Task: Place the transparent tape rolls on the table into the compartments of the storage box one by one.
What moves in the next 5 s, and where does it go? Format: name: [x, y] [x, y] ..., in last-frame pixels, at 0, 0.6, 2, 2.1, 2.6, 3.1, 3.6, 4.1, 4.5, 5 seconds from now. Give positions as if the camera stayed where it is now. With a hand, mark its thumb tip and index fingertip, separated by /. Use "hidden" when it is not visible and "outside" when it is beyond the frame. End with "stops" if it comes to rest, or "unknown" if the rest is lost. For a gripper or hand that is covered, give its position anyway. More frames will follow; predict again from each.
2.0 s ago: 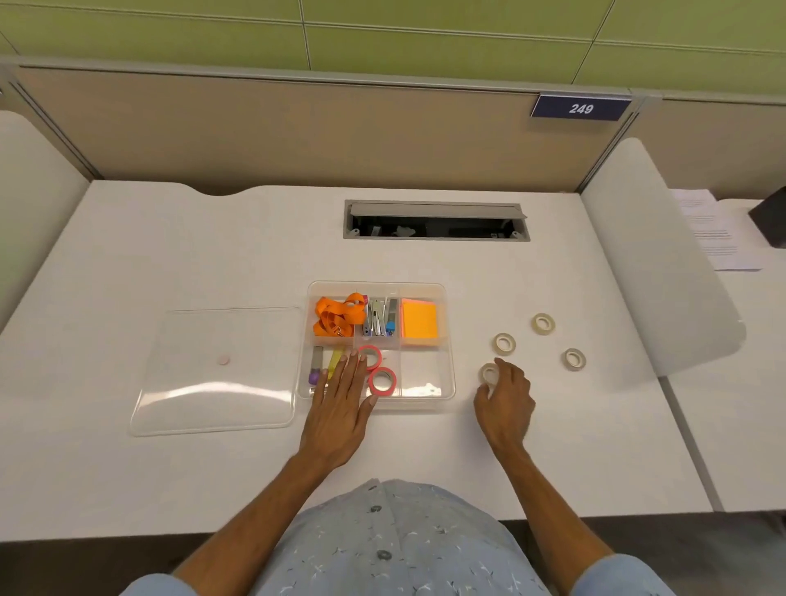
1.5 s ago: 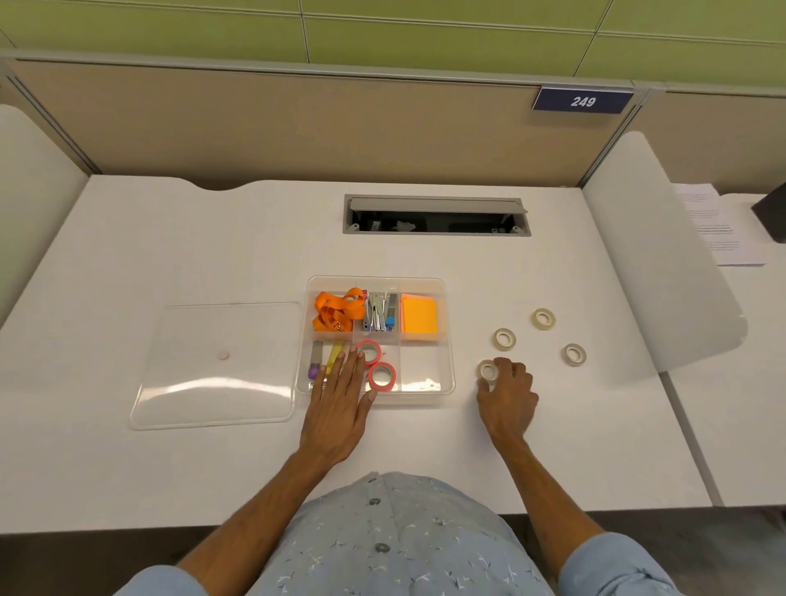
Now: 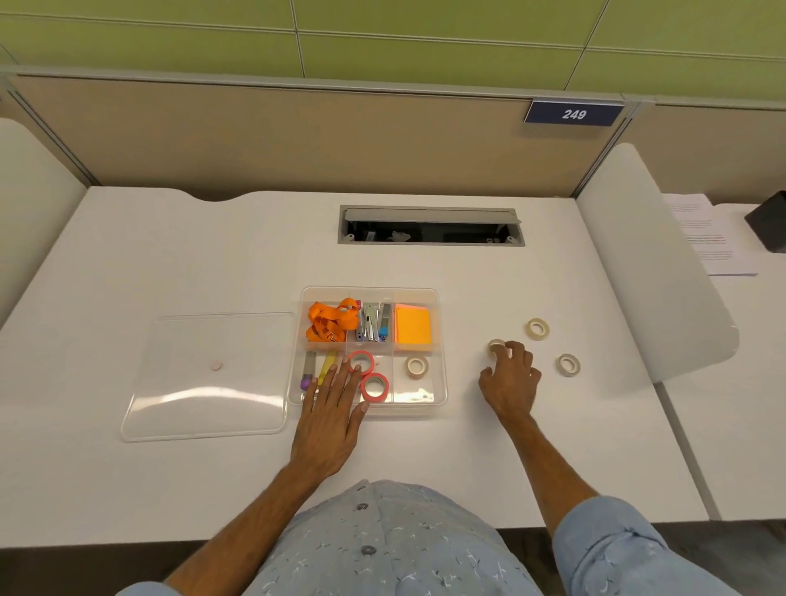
small transparent tape roll: [496, 349] [486, 368] [406, 382] stops
small transparent tape roll: [537, 328] [537, 328] [537, 328] [538, 328] [495, 353] [445, 364] [426, 389] stops
small transparent tape roll: [567, 365] [567, 365] [567, 365] [567, 365] [567, 365] [567, 365] [567, 365] [562, 366] [558, 367] [500, 360]
right hand: [493, 379]/[495, 359] [482, 382]/[488, 363] [516, 362]/[529, 338] [518, 363]/[534, 338] [496, 374]/[498, 363] [441, 373]/[450, 351] [434, 387]/[441, 363] [533, 379]/[551, 360] [550, 390]/[556, 375] [490, 370]/[499, 359]

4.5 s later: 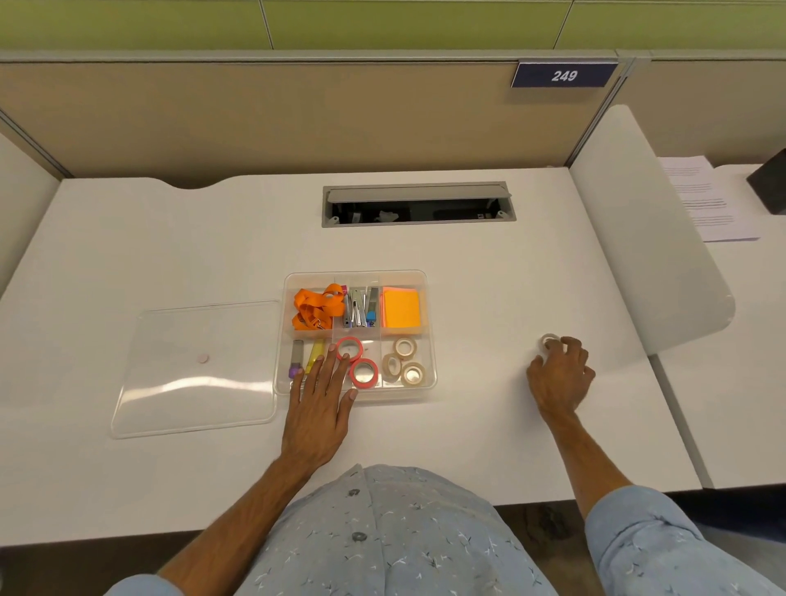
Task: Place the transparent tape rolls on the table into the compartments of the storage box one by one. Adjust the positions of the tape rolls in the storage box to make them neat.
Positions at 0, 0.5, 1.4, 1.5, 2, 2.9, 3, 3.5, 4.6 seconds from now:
small transparent tape roll: [550, 344] [489, 341] hidden hidden hidden hidden hidden hidden hidden
right hand: [542, 368]/[549, 353] [479, 351]/[489, 339] [419, 375]/[410, 351] [410, 376]/[406, 354] [399, 366]/[409, 348] [391, 368]/[396, 366] [391, 367]/[397, 364] [416, 366]/[416, 349] [406, 378]/[419, 359]

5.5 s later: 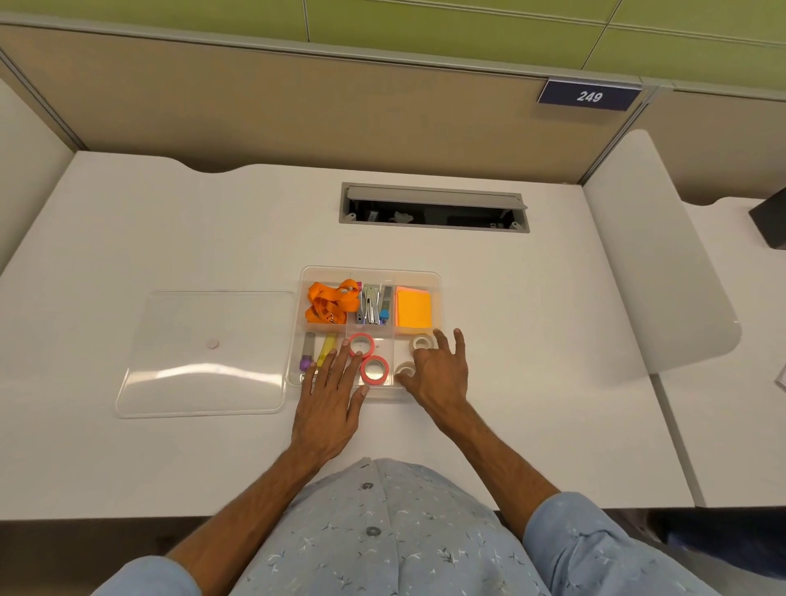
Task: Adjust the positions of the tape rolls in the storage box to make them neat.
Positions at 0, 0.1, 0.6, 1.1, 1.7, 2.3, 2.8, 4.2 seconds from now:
right hand: [397, 372]/[419, 362] [401, 373]/[418, 358] [418, 350]/[425, 347] [432, 379]/[422, 372] [423, 369]/[424, 351] [428, 367]/[430, 342] [433, 381]/[430, 357] [424, 381]/[405, 362]

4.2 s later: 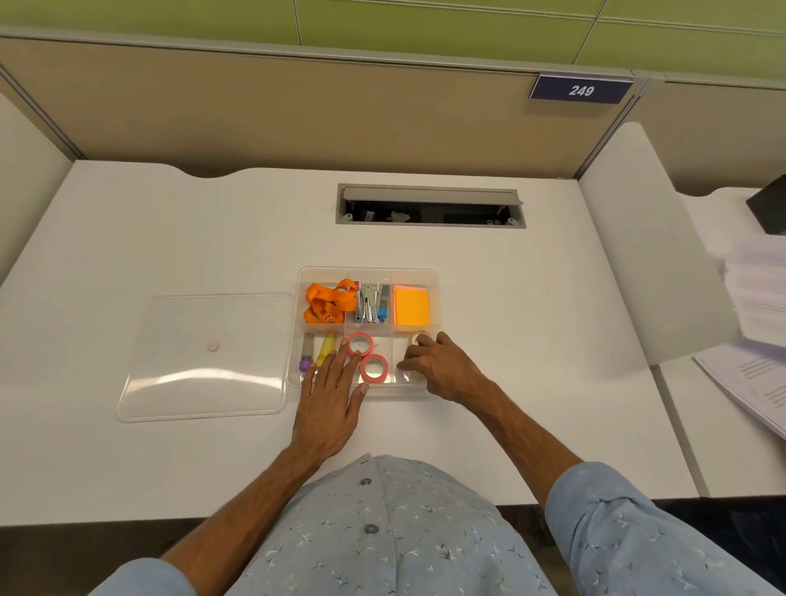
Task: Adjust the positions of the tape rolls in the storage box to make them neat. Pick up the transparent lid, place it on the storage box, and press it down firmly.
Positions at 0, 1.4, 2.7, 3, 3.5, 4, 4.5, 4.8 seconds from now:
transparent plastic lid: [210, 354] [194, 358] [177, 330] [267, 320] [365, 320] [367, 326] stops
left hand: [363, 385]/[356, 354] [183, 424]/[191, 414] [84, 332]/[42, 314] [177, 328]/[181, 301] [282, 325]/[282, 304] [291, 342]/[288, 314] [296, 329]/[287, 311] [319, 336]/[298, 310]
right hand: [423, 378]/[404, 360] [266, 392]/[233, 374] [279, 321]/[272, 326] [354, 315]/[360, 301] [441, 315]/[448, 295] [439, 321]/[444, 307] [441, 316]/[449, 303] [421, 326]/[438, 300]

